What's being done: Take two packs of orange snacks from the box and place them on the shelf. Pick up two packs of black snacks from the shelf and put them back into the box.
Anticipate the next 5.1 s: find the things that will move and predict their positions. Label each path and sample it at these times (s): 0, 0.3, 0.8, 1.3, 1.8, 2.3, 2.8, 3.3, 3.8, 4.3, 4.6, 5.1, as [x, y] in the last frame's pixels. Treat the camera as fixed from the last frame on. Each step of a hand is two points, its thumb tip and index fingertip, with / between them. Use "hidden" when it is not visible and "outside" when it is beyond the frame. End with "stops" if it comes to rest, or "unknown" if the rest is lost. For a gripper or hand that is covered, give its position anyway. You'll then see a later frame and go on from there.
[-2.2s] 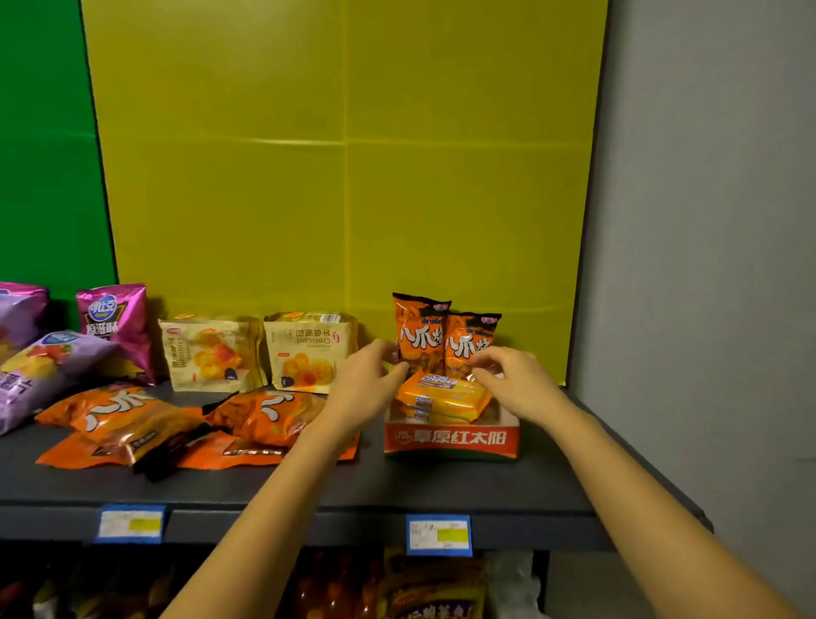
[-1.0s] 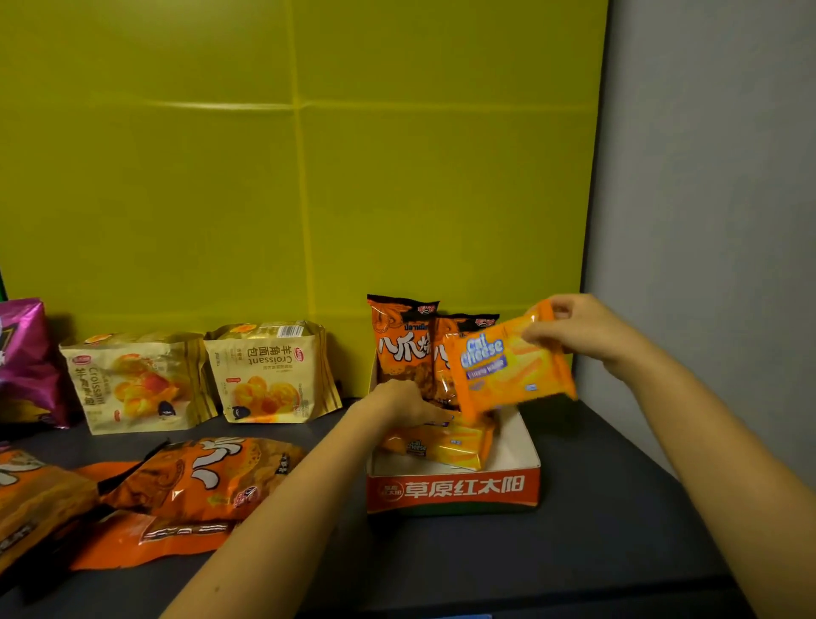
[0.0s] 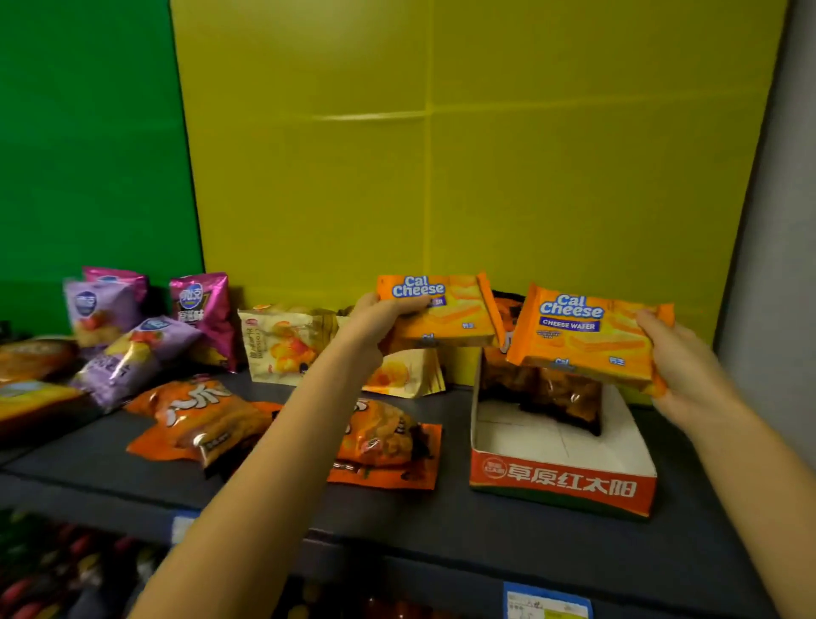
orange Cal Cheese wafer pack: [589, 337] [453, 339] [134, 367] outside outside outside outside outside outside outside stops
orange Cal Cheese wafer pack: [439, 310] [262, 344] outside outside outside outside [5, 320] outside stops
orange and black snack bag: [32, 360] [32, 360] [32, 360] [32, 360] [32, 360] [32, 360] [32, 360] [32, 360] [32, 360] [32, 360] [22, 363] [11, 318]
left hand: [431, 304]/[425, 296] [251, 335]/[246, 332] outside outside outside outside [11, 320]/[19, 320] [5, 330]/[6, 329] outside outside outside outside
right hand: [636, 310]/[624, 309] [490, 310]/[482, 317] [179, 333]/[166, 340] outside outside/[14, 263] [10, 258]/[30, 263] outside/[3, 282] outside/[23, 316] outside/[20, 325] outside outside/[28, 345] outside

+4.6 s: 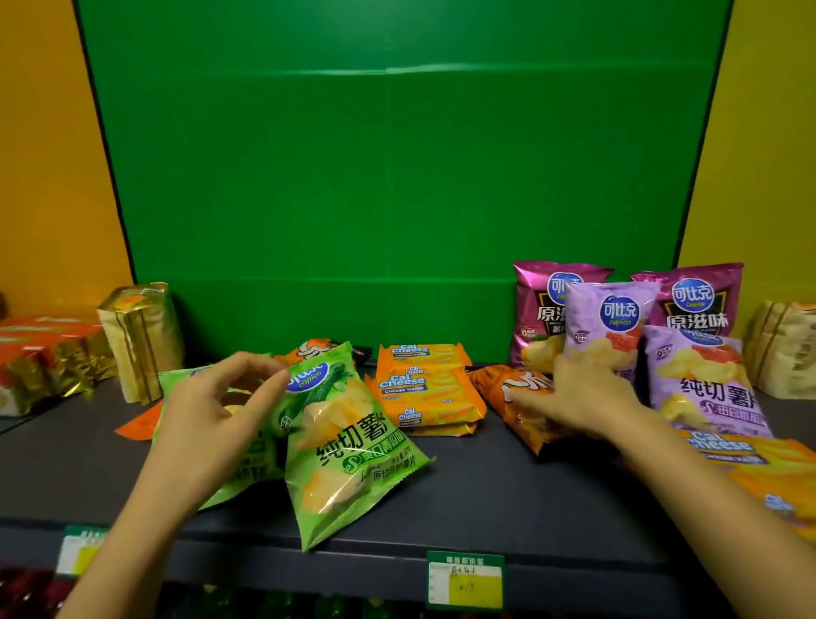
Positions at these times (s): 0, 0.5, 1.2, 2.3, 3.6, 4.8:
orange and black snack bag: [520, 403] [547, 341] [524, 333] hidden outside outside
orange and black snack bag: [316, 351] [316, 351] [329, 311] outside outside outside
left hand: [288, 373]/[293, 379] [272, 325]/[263, 324] [341, 330]/[304, 303] outside outside outside
right hand: [506, 389]/[546, 377] [521, 368]/[583, 338] [494, 354]/[555, 323] unknown

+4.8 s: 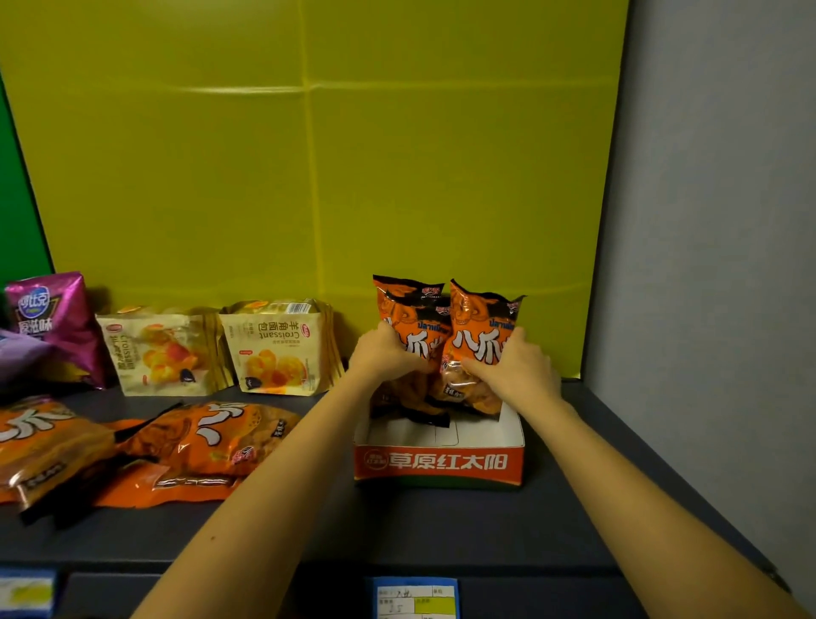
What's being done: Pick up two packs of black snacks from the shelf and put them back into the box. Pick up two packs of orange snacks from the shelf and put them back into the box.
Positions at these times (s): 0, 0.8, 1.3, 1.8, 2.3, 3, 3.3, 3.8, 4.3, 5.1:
orange and black snack bag: [478, 347] [462, 355] [440, 369] [440, 369] [440, 369] [440, 369] [440, 369] [440, 369] [440, 369] hidden
orange and black snack bag: [48, 449] [48, 449] [48, 449] [34, 451] [45, 415] [378, 322] [416, 336] [408, 368] stops
orange and black snack bag: [210, 437] [210, 437] [210, 437] [232, 443] [220, 376] [520, 288] [518, 311] [481, 348] [475, 373] [473, 363]
left hand: [439, 368]/[401, 343] [402, 349]/[365, 337] [18, 416]/outside [38, 412]/outside [60, 419]/[56, 395] [379, 336]/[367, 309] [410, 340]/[390, 320] [411, 376]/[379, 330] [407, 378]/[378, 333] [233, 394]/[223, 421]
right hand: [460, 356]/[506, 336] [450, 344]/[493, 295] [243, 395]/[243, 385] [219, 457]/[256, 406] [202, 402]/[266, 342] [501, 306]/[523, 293] [502, 325]/[521, 316] [462, 363]/[512, 329] [459, 390]/[507, 357] [397, 359]/[415, 370]

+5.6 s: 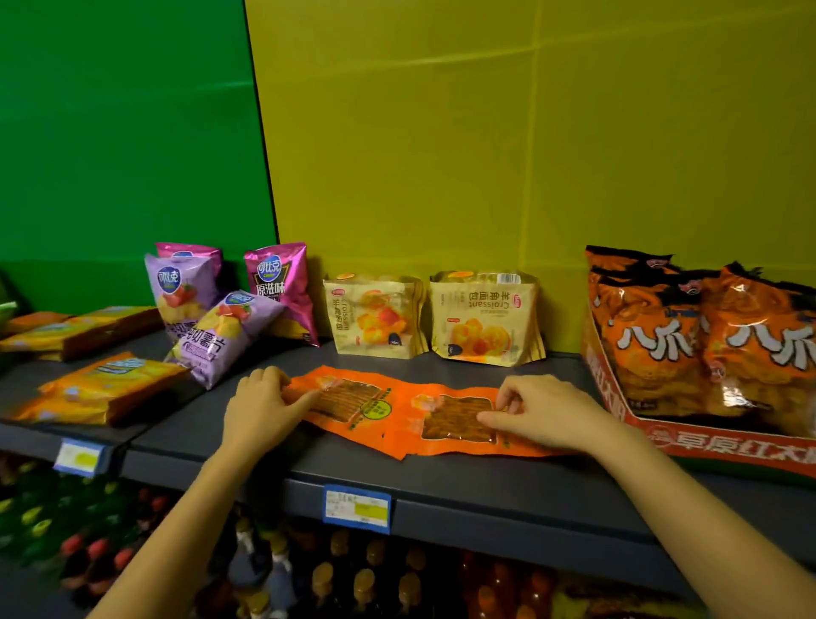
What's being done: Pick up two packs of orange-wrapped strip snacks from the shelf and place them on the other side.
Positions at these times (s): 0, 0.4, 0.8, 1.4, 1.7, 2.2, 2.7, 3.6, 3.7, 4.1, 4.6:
flat orange strip snack pack: [347, 403] [340, 404] [315, 416] [268, 396] [164, 391] outside outside outside outside outside outside
flat orange strip snack pack: [465, 420] [461, 418] [461, 423] [462, 398] [426, 369] [30, 509] outside outside outside outside outside
left hand: [316, 387]/[285, 385] [360, 388]/[305, 364] [334, 404]/[304, 400] [249, 383]/[250, 381] [129, 401]/[141, 385] outside outside outside outside outside outside
right hand: [472, 413]/[491, 407] [465, 430]/[496, 399] [473, 435]/[552, 390] [514, 366]/[517, 359] [473, 317]/[481, 308] [99, 411]/[84, 419] outside outside outside outside outside

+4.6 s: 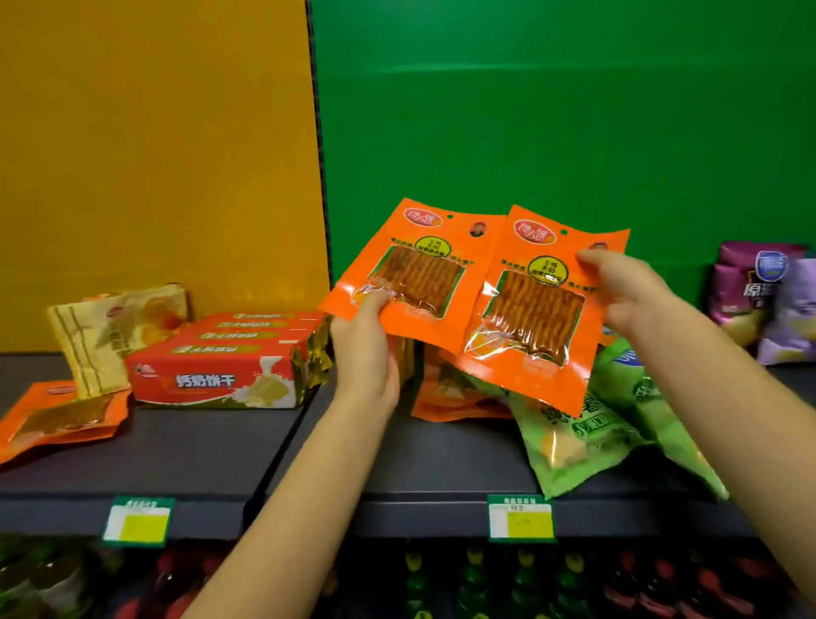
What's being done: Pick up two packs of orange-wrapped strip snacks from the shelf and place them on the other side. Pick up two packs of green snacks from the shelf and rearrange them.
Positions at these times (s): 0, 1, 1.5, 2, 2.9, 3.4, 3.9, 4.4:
flat orange strip snack pack: [418, 274] [455, 361] [436, 359] hidden hidden hidden hidden hidden
flat orange strip snack pack: [538, 308] [525, 305] [471, 342] [464, 364] stops
green potato chip bag: [561, 428] [561, 428] [561, 428] [561, 428] [561, 428] [613, 437] outside outside
green potato chip bag: [650, 402] [650, 402] [650, 402] [650, 402] [677, 408] [688, 409] outside outside
left hand: [394, 293]/[381, 281] [468, 365]/[458, 372] [457, 383]/[432, 383] [457, 374]/[440, 361] [573, 397]/[553, 458] [671, 441]/[601, 438] outside outside
right hand: [572, 254]/[570, 258] [560, 277]/[563, 267] [491, 319]/[490, 310] [474, 316]/[475, 299] [665, 405]/[667, 383] [703, 406]/[729, 376] outside outside

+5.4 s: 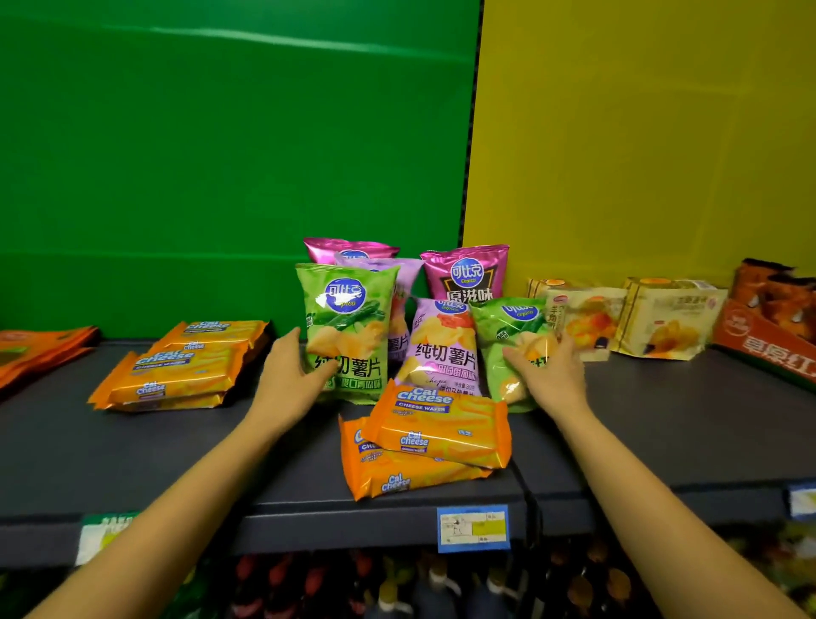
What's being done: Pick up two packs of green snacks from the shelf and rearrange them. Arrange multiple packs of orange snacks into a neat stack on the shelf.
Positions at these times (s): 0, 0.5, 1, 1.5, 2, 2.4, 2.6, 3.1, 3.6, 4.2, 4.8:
green potato chip bag: [345, 329] [322, 315] stops
orange Cal Cheese wafer pack: [402, 468] [408, 460] [404, 459] [343, 449] [83, 361] [163, 312] [177, 310] [190, 314] [178, 315] stops
orange Cal Cheese wafer pack: [440, 425] [447, 420] [452, 423] [460, 407] [303, 357] [220, 337] [204, 340] [189, 348] [184, 356] [181, 351] [180, 350]
left hand: [339, 363]/[319, 338] [404, 450]/[356, 482] [412, 455]/[376, 420] [332, 450]/[333, 433] [49, 372]/[59, 357] [155, 318]/[150, 317] [177, 317]/[154, 322] [170, 304]/[149, 324] [145, 351]/[168, 357] [126, 332]/[165, 342] [134, 306]/[168, 330]
right hand: [505, 345]/[559, 325] [460, 417]/[484, 396] [461, 425]/[473, 384] [472, 403]/[471, 382] [312, 349]/[314, 326] [217, 324]/[239, 310] [204, 323]/[235, 319] [192, 332]/[249, 330] [224, 343]/[213, 354] [226, 333]/[200, 353] [252, 317]/[221, 334]

